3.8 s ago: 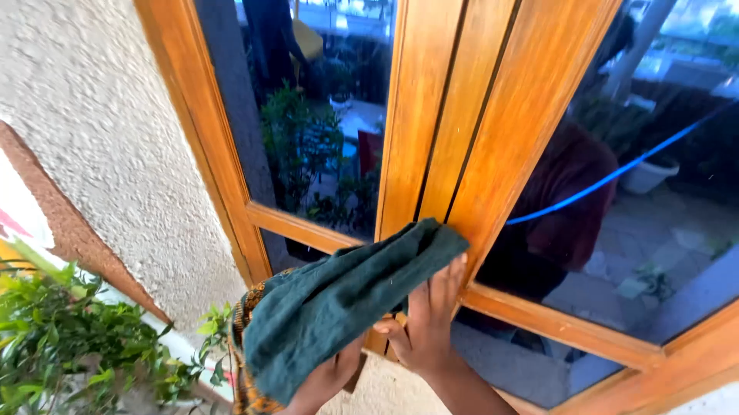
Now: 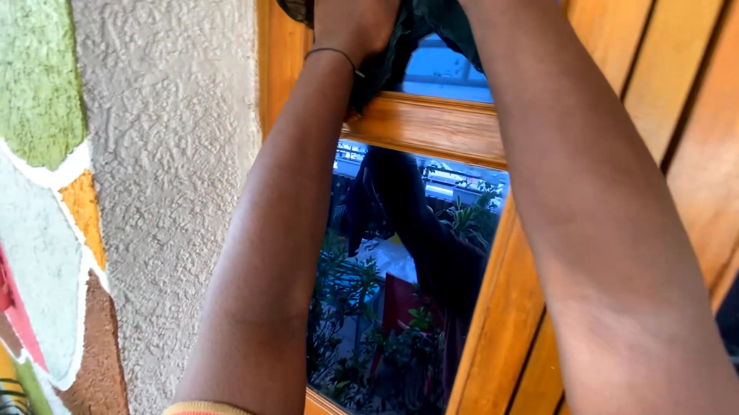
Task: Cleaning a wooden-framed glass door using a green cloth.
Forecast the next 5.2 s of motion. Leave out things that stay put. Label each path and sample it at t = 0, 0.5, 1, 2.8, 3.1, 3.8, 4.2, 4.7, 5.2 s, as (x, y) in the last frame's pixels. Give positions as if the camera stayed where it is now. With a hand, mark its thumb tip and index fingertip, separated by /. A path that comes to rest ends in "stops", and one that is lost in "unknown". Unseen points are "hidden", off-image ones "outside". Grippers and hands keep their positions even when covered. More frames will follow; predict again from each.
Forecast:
green cloth with gold border: hidden (366, 32) (390, 19) (342, 146) (424, 209) outside outside outside outside

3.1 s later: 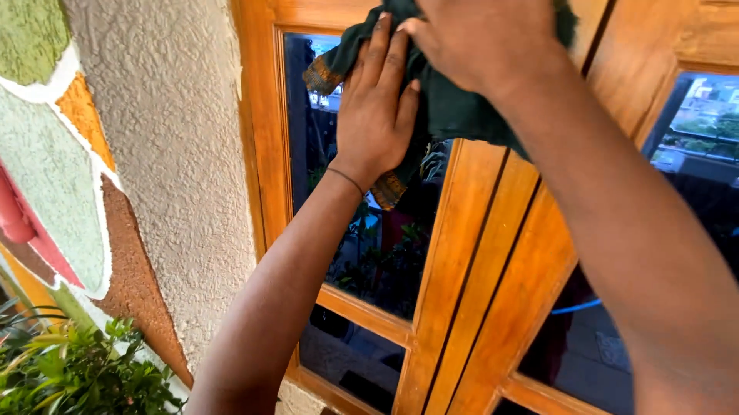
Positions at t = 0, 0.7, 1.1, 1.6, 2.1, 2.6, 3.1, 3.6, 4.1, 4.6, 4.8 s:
green cloth with gold border: (433, 86) outside (663, 406) outside outside outside outside outside outside outside outside
left hand: (410, 82)/(398, 24) outside outside/(639, 375) (705, 388)/(710, 346) outside outside outside outside outside outside outside

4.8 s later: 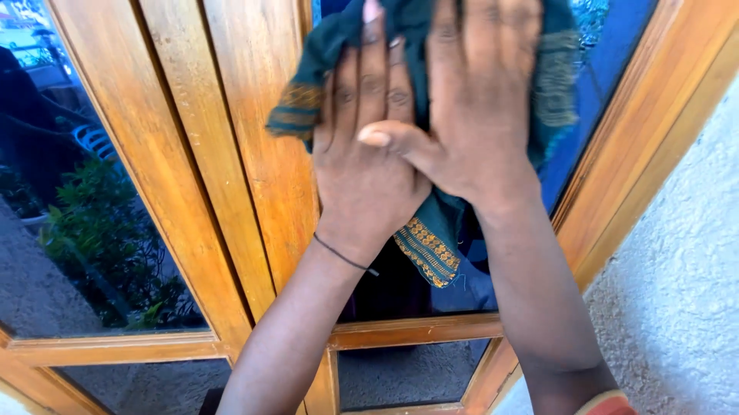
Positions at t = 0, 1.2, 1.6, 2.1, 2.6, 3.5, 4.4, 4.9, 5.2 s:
green cloth with gold border: (427, 98) (335, 73) (314, 121) (366, 258) (370, 278) (373, 295) (455, 269) (464, 110) (455, 96)
left hand: (429, 112)/(398, 40) (362, 88)/(302, 20) (364, 187)/(291, 134) (414, 323)/(342, 279) (428, 346)/(365, 301) (432, 358)/(374, 313) (473, 329)/(426, 274) (458, 153)/(425, 75) (454, 126)/(436, 38)
right hand: (373, 141)/outside (283, 103)/outside (249, 154)/(276, 31) (323, 280)/(318, 227) (332, 290)/(330, 250) (332, 329)/(323, 295) (455, 298)/(495, 244) (455, 126)/(548, 49) (463, 96)/(526, 19)

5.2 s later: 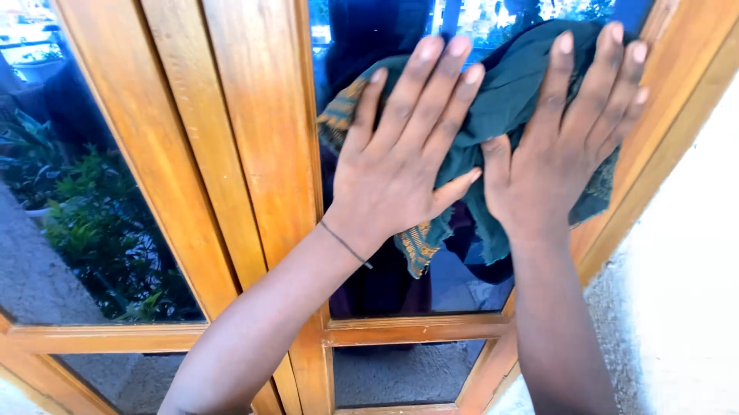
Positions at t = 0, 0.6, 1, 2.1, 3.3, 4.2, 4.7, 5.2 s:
green cloth with gold border: (485, 127) (471, 104) (387, 77) (595, 137) (510, 320) (454, 358) (479, 362) (316, 381)
left hand: (482, 161)/(469, 62) (468, 145)/(487, 55) (384, 100)/(350, 13) (601, 140)/(629, 47) (504, 342)/(525, 302) (457, 389)/(468, 359) (472, 385)/(485, 361) (317, 406)/(299, 385)
right hand: (493, 127)/(573, 45) (475, 94)/(557, 26) (370, 53)/outside unknown

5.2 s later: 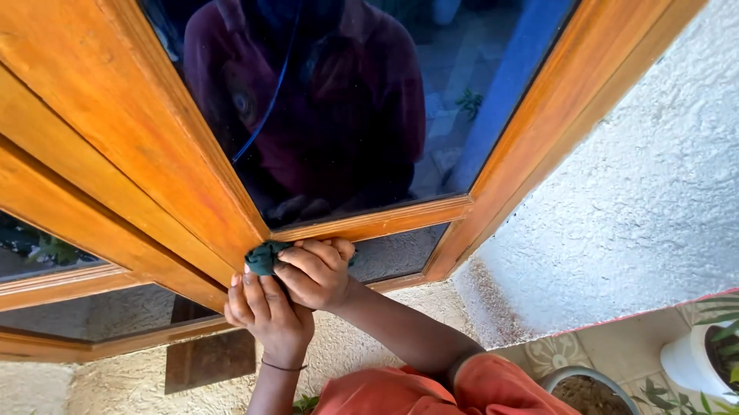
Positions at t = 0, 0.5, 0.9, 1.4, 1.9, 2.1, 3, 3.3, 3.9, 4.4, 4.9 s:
green cloth with gold border: (283, 261) (425, 225) (489, 188) (479, 196) (535, 120) (541, 121) outside outside outside outside (507, 191)
left hand: (289, 283)/(267, 267) (425, 251)/(430, 220) (476, 212)/(499, 169) (462, 216)/(489, 178) (502, 153)/(551, 94) (497, 151)/(549, 91) outside outside outside outside (471, 228)/(508, 180)
right hand: (274, 270)/(280, 264) (443, 232)/(455, 219) (498, 189)/(515, 169) (486, 190)/(511, 160) (510, 117)/(574, 73) (507, 116)/(575, 70) outside outside outside outside (474, 203)/(513, 175)

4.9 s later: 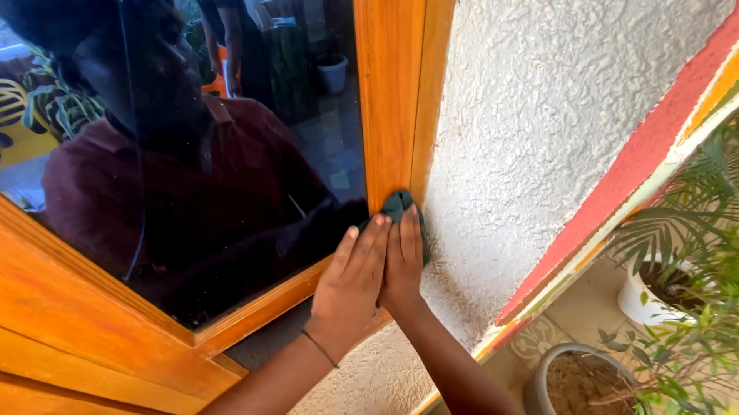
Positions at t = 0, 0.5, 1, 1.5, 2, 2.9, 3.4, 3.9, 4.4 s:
green cloth with gold border: (393, 231) (386, 262) (388, 276) (383, 299) (399, 310) (379, 331) (365, 312) (330, 350) (270, 391)
left hand: (377, 270)/(386, 223) (382, 294)/(390, 254) (382, 305)/(391, 270) (382, 328)/(389, 296) (393, 345)/(399, 314) (381, 367)/(385, 337) (351, 367)/(356, 330) (348, 374)/(344, 337) outside/(268, 396)
right hand: (375, 248)/(395, 216) (376, 270)/(393, 241) (382, 283)/(399, 260) (382, 304)/(398, 283) (396, 321)/(407, 302) (384, 336)/(399, 320) (355, 312)/(362, 293) (347, 345)/(350, 330) (276, 399)/(270, 396)

